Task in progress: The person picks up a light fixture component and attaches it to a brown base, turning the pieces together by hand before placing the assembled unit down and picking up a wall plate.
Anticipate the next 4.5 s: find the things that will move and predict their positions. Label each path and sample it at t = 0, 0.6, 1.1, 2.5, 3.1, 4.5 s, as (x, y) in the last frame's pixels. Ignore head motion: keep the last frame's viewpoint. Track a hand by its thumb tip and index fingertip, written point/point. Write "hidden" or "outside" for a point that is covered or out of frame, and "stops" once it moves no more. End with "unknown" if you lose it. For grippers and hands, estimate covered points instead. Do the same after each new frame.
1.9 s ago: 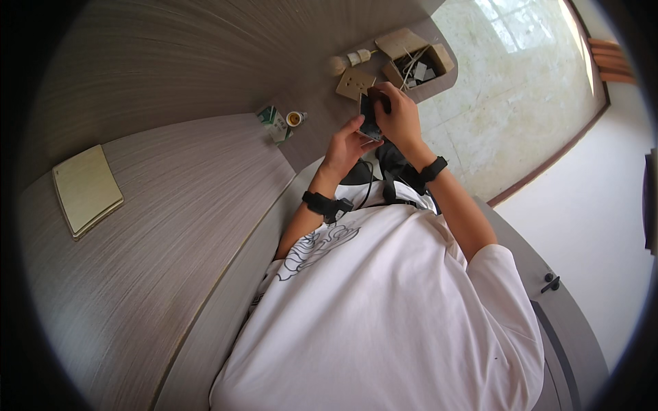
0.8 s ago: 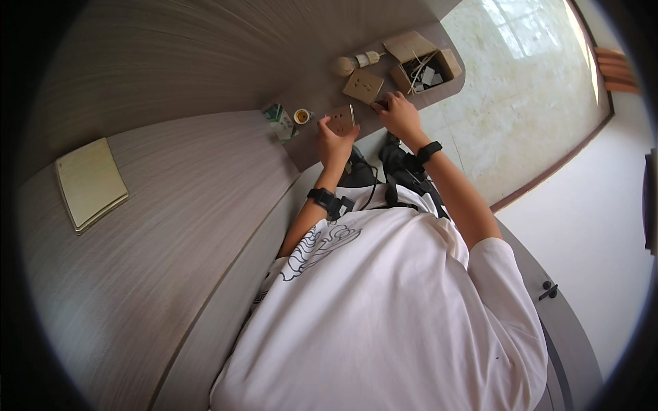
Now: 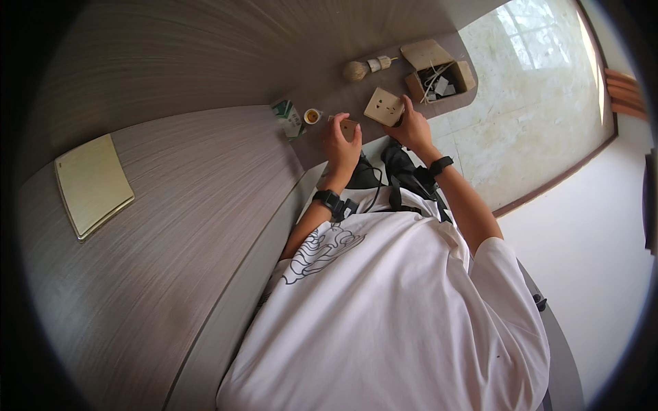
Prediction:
gold wall socket plate: (385, 107) (365, 127) (377, 122) (366, 124) (373, 136) (389, 154)
dark brown cloth: (396, 122) (400, 134) (363, 136) (370, 133) (376, 112) (414, 148)
left hand: (362, 128)/(344, 111) (343, 110)/(373, 104) (354, 112)/(382, 101) (348, 109)/(377, 100) (358, 115)/(377, 105) (379, 127)/(395, 128)
right hand: (386, 125)/(404, 96) (388, 138)/(394, 116) (365, 154)/(357, 138) (378, 155)/(366, 144) (384, 130)/(374, 111) (398, 142)/(396, 128)

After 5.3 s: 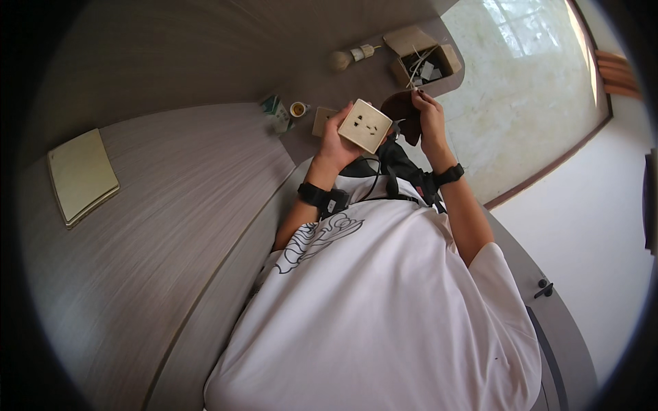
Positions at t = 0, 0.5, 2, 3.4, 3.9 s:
gold wall socket plate: (365, 125) (364, 122) (365, 117) (359, 117) (351, 121)
dark brown cloth: (404, 114) (391, 122) (399, 128) (394, 115) (367, 124)
left hand: (350, 103)/(375, 106) (346, 101)/(368, 99) (344, 99)/(366, 90) (339, 104)/(357, 97) (338, 109)/(355, 103)
right hand: (411, 92)/(403, 96) (383, 115)/(380, 102) (393, 102)/(388, 98) (391, 127)/(382, 114) (374, 147)/(361, 132)

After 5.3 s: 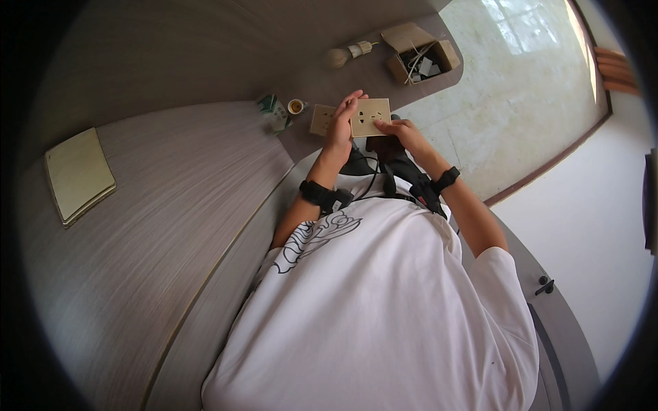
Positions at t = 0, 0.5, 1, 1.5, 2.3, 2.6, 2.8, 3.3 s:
gold wall socket plate: (370, 117) (369, 98) stops
dark brown cloth: (386, 142) (382, 123) (385, 122) (402, 111) (373, 154) (381, 151) (348, 216) (400, 188)
left hand: (353, 101)/(360, 95) (335, 100)/(345, 92) (337, 104)/(355, 98) (339, 102)/(364, 96) (338, 115)/(378, 109) (324, 138)/(355, 125) (314, 183)/(342, 157) (312, 265)/(316, 250)
right hand: (378, 119)/(375, 137) (370, 100)/(376, 115) (380, 100)/(385, 115) (395, 98)/(395, 103) (382, 159)/(366, 153) (391, 156)/(377, 150) (359, 214)/(343, 215) (400, 190)/(387, 187)

